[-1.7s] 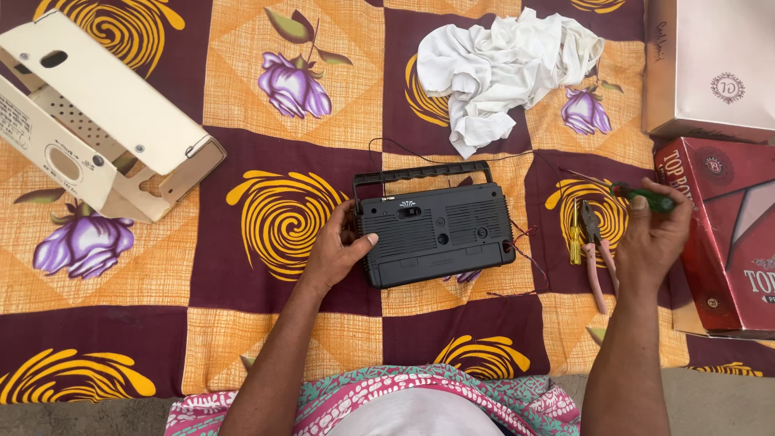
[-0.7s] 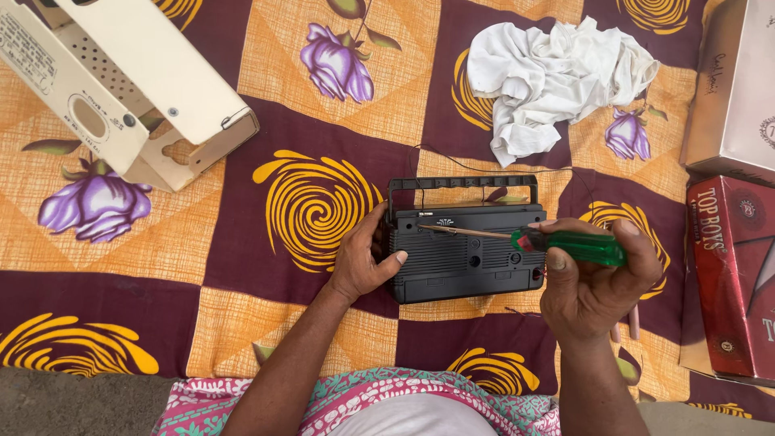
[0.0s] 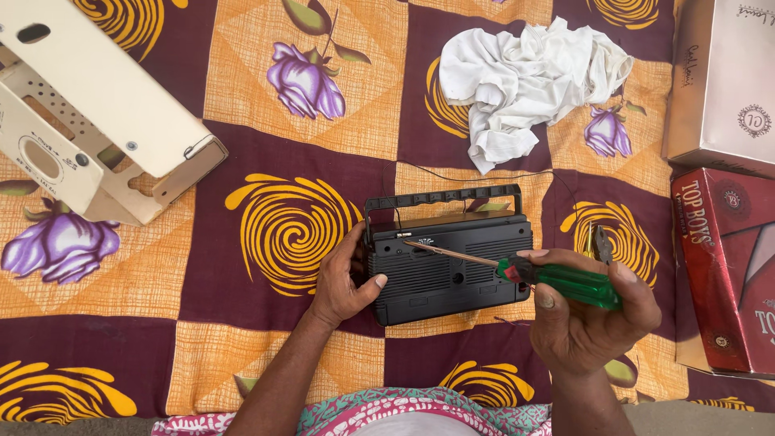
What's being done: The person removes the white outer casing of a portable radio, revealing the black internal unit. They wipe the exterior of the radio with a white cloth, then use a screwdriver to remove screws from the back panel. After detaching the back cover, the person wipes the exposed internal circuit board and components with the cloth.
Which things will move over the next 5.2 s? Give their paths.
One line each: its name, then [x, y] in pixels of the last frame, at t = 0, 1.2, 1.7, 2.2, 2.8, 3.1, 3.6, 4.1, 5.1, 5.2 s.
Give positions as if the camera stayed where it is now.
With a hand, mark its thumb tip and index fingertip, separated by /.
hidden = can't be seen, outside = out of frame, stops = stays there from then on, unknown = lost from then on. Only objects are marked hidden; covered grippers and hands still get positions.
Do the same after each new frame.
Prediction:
green-handled screwdriver: [533, 272] [588, 261] [686, 264] [682, 262] [709, 271] [716, 281] [710, 285] [695, 274] [613, 215] [611, 210]
black portable radio: [451, 266] [449, 263] [440, 257] [435, 261] [428, 265] [427, 264] [431, 268] [436, 263] stops
left hand: [381, 277]/[362, 222] [387, 277]/[365, 223] [377, 267]/[362, 215] [371, 262]/[359, 214] [365, 260]/[356, 216] [365, 261]/[353, 217] [368, 263]/[356, 217] [372, 262]/[358, 215] [373, 257]/[358, 213] [373, 255]/[358, 214]
right hand: [540, 286]/[612, 271] [606, 270]/[678, 265] [710, 273]/outside [703, 274]/outside [722, 286]/outside [736, 293]/outside [736, 296]/outside [716, 285]/outside [585, 222]/[651, 193] [580, 214]/[645, 184]

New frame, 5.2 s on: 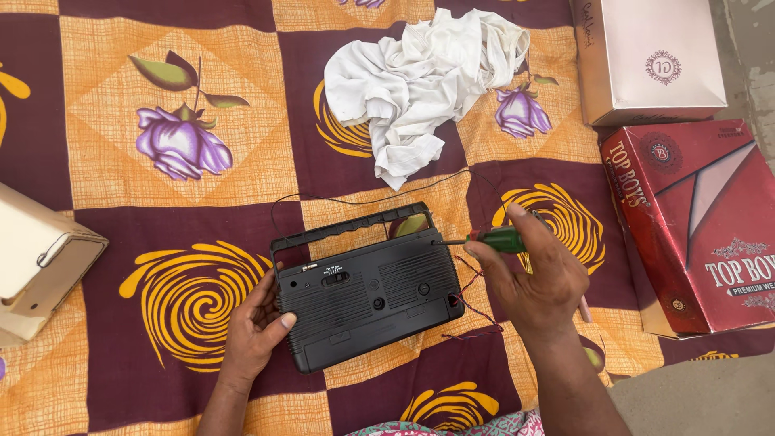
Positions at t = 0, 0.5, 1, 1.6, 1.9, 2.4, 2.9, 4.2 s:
green-handled screwdriver: [492, 240] [488, 231] [482, 231] [476, 232] stops
right hand: [468, 245]/[515, 211] [462, 230]/[507, 196] [461, 232]/[499, 193] [461, 234]/[486, 198] [465, 238]/[488, 200] [458, 245]/[490, 210] [455, 240]/[497, 212] [463, 236]/[493, 207]

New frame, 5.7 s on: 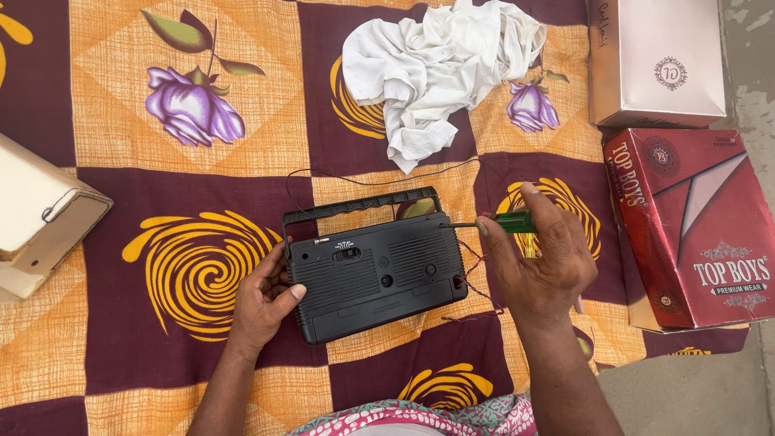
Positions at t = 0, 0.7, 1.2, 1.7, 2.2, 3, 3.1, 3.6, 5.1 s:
left hand: [302, 286]/[286, 241] [304, 285]/[287, 242] [304, 285]/[287, 242] [419, 300]/[381, 227] [448, 270]/[415, 215] stops
right hand: [485, 217]/[526, 187] [485, 219]/[512, 189] [483, 218]/[506, 188] [487, 214]/[523, 183] [486, 216]/[526, 190] [477, 226]/[519, 209] [475, 228]/[520, 211] [473, 227]/[510, 207] [477, 222]/[508, 199]

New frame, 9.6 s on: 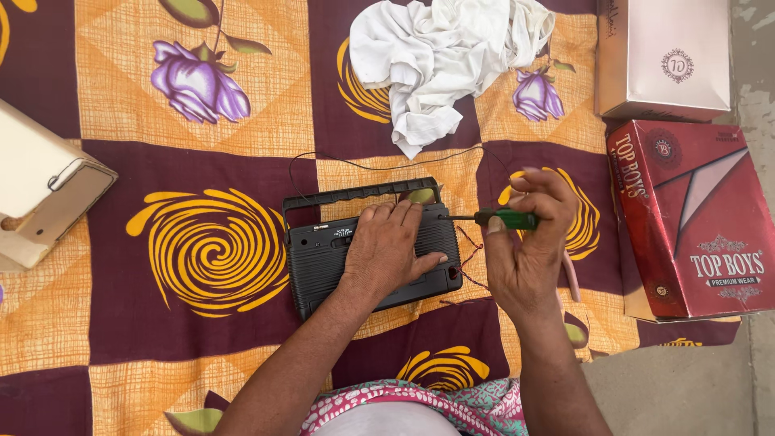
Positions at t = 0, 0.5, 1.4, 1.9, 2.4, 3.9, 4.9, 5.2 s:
green-handled screwdriver: [500, 219] [498, 214] [498, 216] [504, 213] [505, 219] [571, 189] [641, 332] [601, 331]
left hand: [442, 262]/[413, 207] [443, 262]/[412, 206] [443, 262]/[412, 206] [443, 264]/[413, 209] [442, 264]/[413, 209] [447, 268]/[418, 212] [441, 288]/[429, 225] [433, 319]/[426, 228]
right hand: [488, 213]/[523, 197] [489, 212]/[521, 189] [497, 219]/[528, 191] [503, 215]/[531, 187] [495, 219]/[540, 192] [572, 178]/[614, 166] [659, 329]/[726, 338] [615, 329]/[674, 331]

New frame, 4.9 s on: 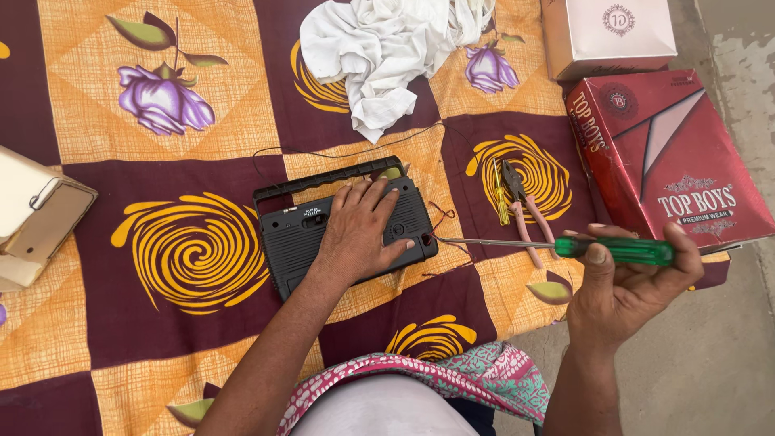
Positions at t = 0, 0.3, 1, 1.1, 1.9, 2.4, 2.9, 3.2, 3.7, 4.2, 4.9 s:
green-handled screwdriver: [581, 247] [547, 254] [557, 255] [549, 258] [442, 241] [430, 234] [432, 244] [437, 244] [548, 240] [447, 251] [382, 253]
black battery compartment cover: [369, 270] [369, 270] [369, 270] [369, 270] [369, 270] [359, 270] [366, 288] [355, 287] stops
left hand: [409, 248]/[390, 191] [406, 278]/[387, 194] [396, 280]/[397, 245] [390, 279]/[392, 251] [305, 289]/[250, 264] [316, 274]/[272, 253] [323, 293]/[263, 253] [322, 301]/[259, 256] [292, 285]/[273, 261] [295, 278]/[278, 256] [299, 277]/[277, 256]
right hand: [595, 241]/[654, 236] [559, 250]/[610, 241] [575, 244]/[631, 234] [569, 245]/[622, 232] [423, 239]/[432, 224] [402, 244]/[429, 208] [403, 272]/[428, 203] [413, 270]/[445, 194] [531, 239]/[543, 212] [453, 257]/[492, 231] [384, 262]/[410, 232]

